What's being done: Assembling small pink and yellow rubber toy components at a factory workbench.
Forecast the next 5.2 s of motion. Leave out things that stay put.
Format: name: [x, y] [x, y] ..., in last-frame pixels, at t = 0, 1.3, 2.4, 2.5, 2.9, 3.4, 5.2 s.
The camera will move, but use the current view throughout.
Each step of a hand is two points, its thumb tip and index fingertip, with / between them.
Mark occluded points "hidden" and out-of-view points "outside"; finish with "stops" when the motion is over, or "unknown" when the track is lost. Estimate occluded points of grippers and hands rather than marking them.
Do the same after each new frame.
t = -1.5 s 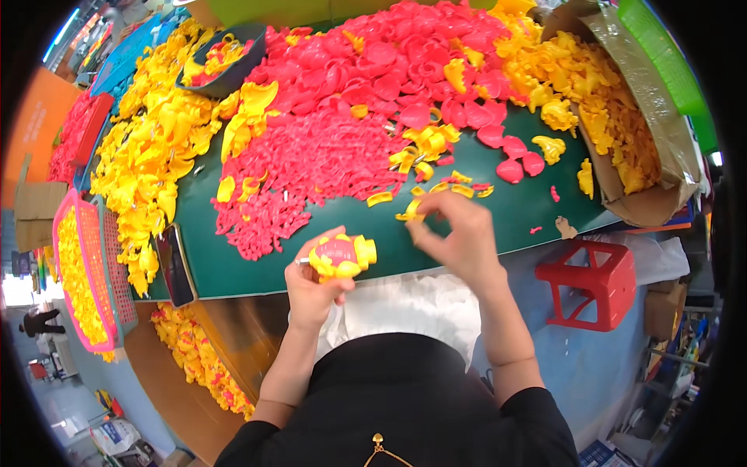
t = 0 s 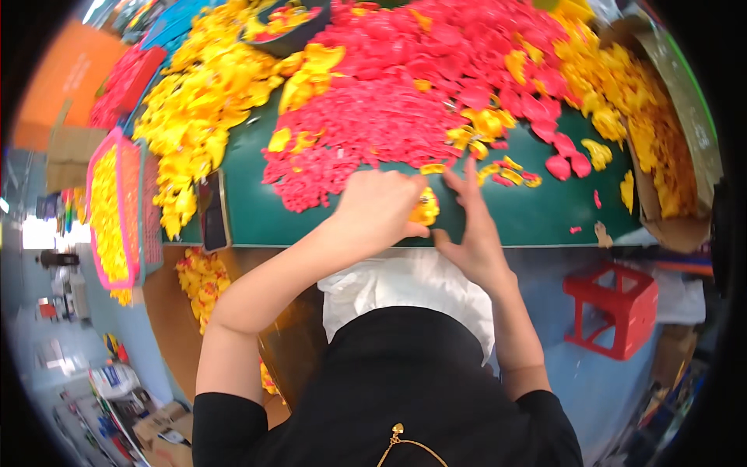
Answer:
yellow toy shell with metal pin: hidden [265, 139] [424, 215] [424, 214] [421, 213] [407, 215] [397, 220]
small pink strip: hidden hidden hidden hidden [425, 201] [421, 217] hidden
left hand: [419, 233]/[412, 192] [248, 140]/[250, 122] [419, 242]/[420, 228] [421, 242]/[420, 227] [419, 245]/[421, 226] [394, 239]/[401, 230] [403, 243]/[389, 219]
right hand: [440, 232]/[458, 162] [447, 213]/[439, 195] [459, 165]/[458, 158] [461, 162]/[461, 155] [432, 207]/[435, 201] [493, 150]/[491, 133] [413, 215]/[409, 194]

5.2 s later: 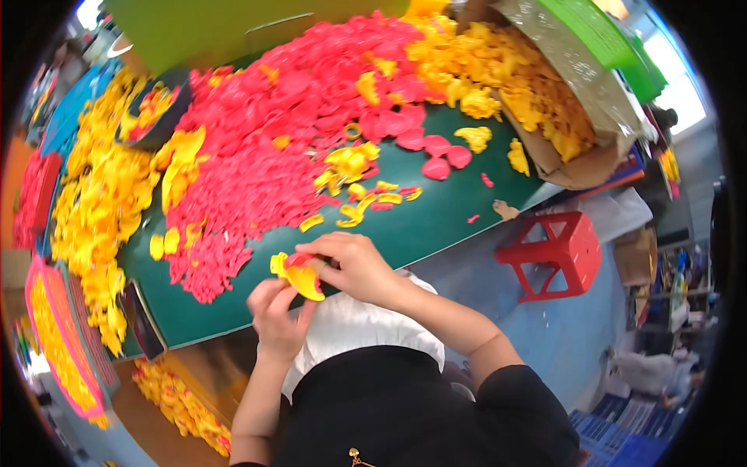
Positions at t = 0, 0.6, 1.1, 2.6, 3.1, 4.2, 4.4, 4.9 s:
yellow toy shell with metal pin: [299, 277] [350, 288] [330, 256] [309, 288] [289, 277] [309, 259] [321, 261] [230, 323]
yellow toy half shell: [474, 138] [479, 141] [368, 247] [316, 305] [289, 289] [316, 263] [326, 265] [235, 331]
pink oval toy piece: [300, 260] [329, 285] [340, 276] [310, 292] [284, 275] [293, 263] [273, 278] [228, 313]
small pink strip: hidden [360, 268] [326, 248] hidden hidden hidden hidden hidden
yellow ring: hidden hidden [363, 190] [363, 190] [368, 179] [326, 255] hidden hidden
left hand: [313, 295]/[290, 279] [309, 273]/[353, 263] [343, 289]/[317, 229] [319, 319]/[295, 269] [301, 300]/[273, 262] [324, 274]/[307, 240] [329, 278]/[310, 251] [253, 331]/[222, 301]
right hand: [313, 266]/[302, 248] [484, 153]/[474, 126] [371, 279]/[366, 220] [333, 317]/[318, 272] [375, 192]/[381, 176] [334, 269]/[329, 248] [339, 274]/[336, 252] [376, 192]/[376, 182]

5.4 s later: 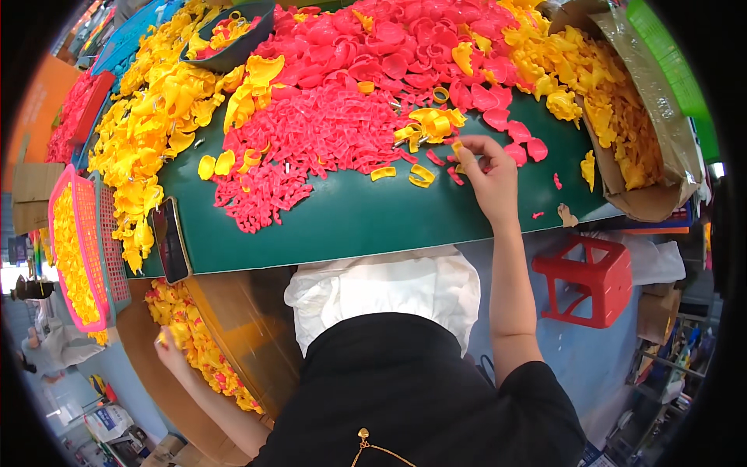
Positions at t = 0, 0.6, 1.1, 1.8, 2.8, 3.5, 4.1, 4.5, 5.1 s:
handful of yellow ring scraps: [460, 154] [471, 149] [490, 154] [526, 181] [515, 214] [572, 149] hidden hidden hidden
yellow toy shell with metal pin: hidden hidden hidden hidden hidden hidden hidden [200, 111] [383, 214]
left hand: [154, 329]/[161, 330] [172, 303]/[162, 294] [380, 184]/[387, 171] [396, 139]/[393, 130] [458, 209]/[471, 201] [454, 230]/[483, 207] [214, 145]/[205, 134] [201, 119]/[192, 110] [380, 245]/[382, 226]
right hand: [458, 152]/[454, 148] [474, 140]/[463, 150] [489, 125]/[473, 134] [525, 157]/[517, 161] [526, 203]/[515, 191] [564, 128]/[562, 133] [561, 129]/[564, 122] [507, 129]/[506, 121] [420, 160]/[424, 152]

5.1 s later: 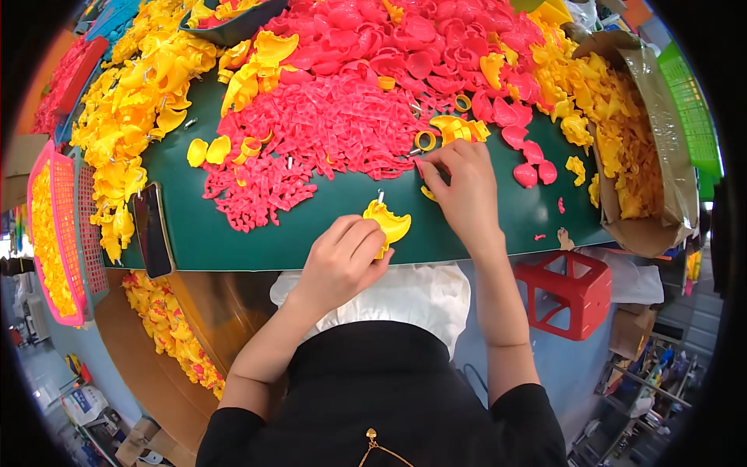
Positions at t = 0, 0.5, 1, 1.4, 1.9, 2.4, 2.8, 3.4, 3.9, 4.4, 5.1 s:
yellow toy shell with metal pin: [386, 223] [388, 217] [388, 222] [383, 218] [382, 213] [387, 217] [387, 224] [365, 227] [377, 231] [379, 233] [373, 228]
small pink strip: hidden [434, 179] [421, 219] [395, 213] [394, 211] [395, 215] [398, 225] [378, 246] hidden hidden hidden
pink oval toy piece: hidden hidden hidden hidden hidden hidden [448, 73] [437, 138] [431, 222] [444, 226] [390, 229]
left hand: [379, 254]/[385, 237] [378, 247]/[385, 233] [380, 247]/[386, 235] [378, 246]/[388, 233] [378, 245]/[392, 229] [368, 246]/[380, 235] [374, 241]/[386, 227] [356, 255]/[366, 238] [365, 264]/[375, 248] [366, 263]/[381, 247] [373, 264]/[378, 252]
right hand: [429, 169]/[434, 161] [440, 185]/[431, 168] [433, 225]/[433, 215] [403, 223]/[407, 217] [401, 219]/[405, 213] [478, 66]/[473, 53] [445, 77]/[448, 67] [428, 134]/[445, 148] [433, 206]/[416, 194] [449, 226]/[447, 211] [395, 234]/[403, 213]

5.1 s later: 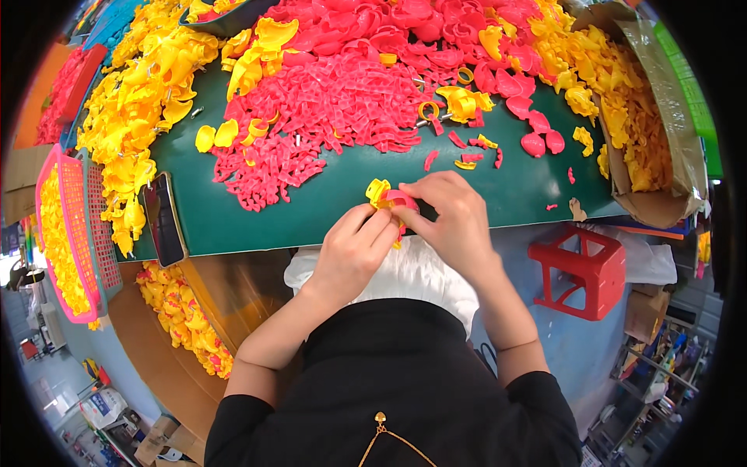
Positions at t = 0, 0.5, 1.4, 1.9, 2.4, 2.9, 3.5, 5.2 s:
yellow toy shell with metal pin: [383, 201] [390, 199] [408, 222] [400, 198] [358, 199] [349, 191] [371, 211] [400, 227]
small pink strip: hidden hidden [416, 196] [400, 171] hidden hidden [367, 201] [398, 221]
pink oval toy piece: [400, 201] [402, 197] [385, 220] [377, 202] [345, 215] [350, 209] [384, 233] hidden
yellow toy half shell: [491, 42] [491, 42] [499, 27] [527, 77] [424, 189] [425, 224] [430, 204] [422, 230]
left hand: [384, 238]/[390, 225] [386, 235]/[393, 225] [370, 216]/[402, 194] [353, 185]/[385, 168] [327, 210]/[339, 174] [342, 217]/[330, 156] [386, 252]/[363, 173] [401, 262]/[390, 181]
right hand: [405, 205]/[412, 184] [411, 209]/[405, 187] [489, 42]/[501, 39] [534, 57]/[536, 37] [413, 199]/[425, 160] [402, 211]/[409, 202] [423, 236]/[433, 186] [402, 263]/[413, 207]

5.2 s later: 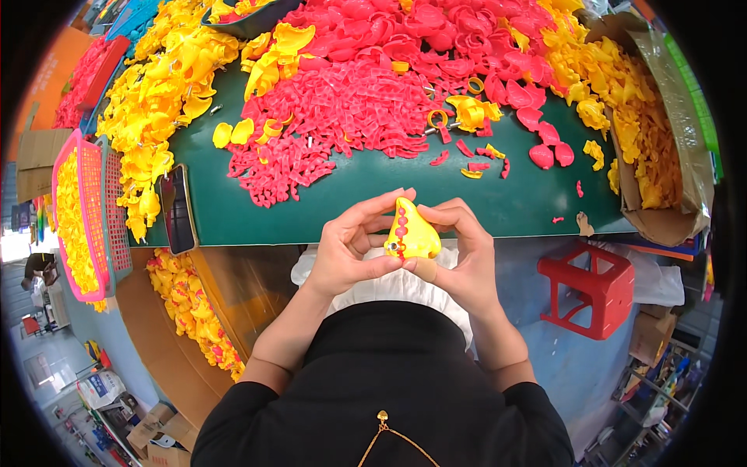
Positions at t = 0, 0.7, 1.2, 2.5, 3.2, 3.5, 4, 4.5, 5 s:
yellow toy shell with metal pin: [403, 231] [376, 220] [369, 197] [337, 190] [374, 197] [390, 201] [422, 190] [184, 299] hidden
pink oval toy piece: hidden [378, 227] [371, 195] [330, 177] [384, 189] [376, 199] hidden hidden hidden
yellow toy half shell: [423, 235] [383, 240] [381, 202] [342, 196] [376, 207] [393, 209] [426, 194] [188, 301] hidden
yellow ring: [438, 118] [438, 118] hidden [431, 119] [403, 198] hidden hidden hidden hidden
left hand: [401, 265]/[396, 187] [382, 255]/[375, 198] [388, 215]/[366, 176] [323, 206]/[348, 167] [391, 225]/[379, 174] [403, 223]/[392, 179] [419, 218]/[410, 172] [205, 308]/[184, 286] [161, 248]/[145, 242]
right hand: [402, 266]/[417, 212] [384, 254]/[397, 212] [388, 216]/[391, 185] [442, 119]/[448, 111] [404, 211]/[416, 159] [401, 214]/[441, 147] [424, 220]/[438, 148] [419, 210]/[407, 173] [416, 202]/[411, 175]

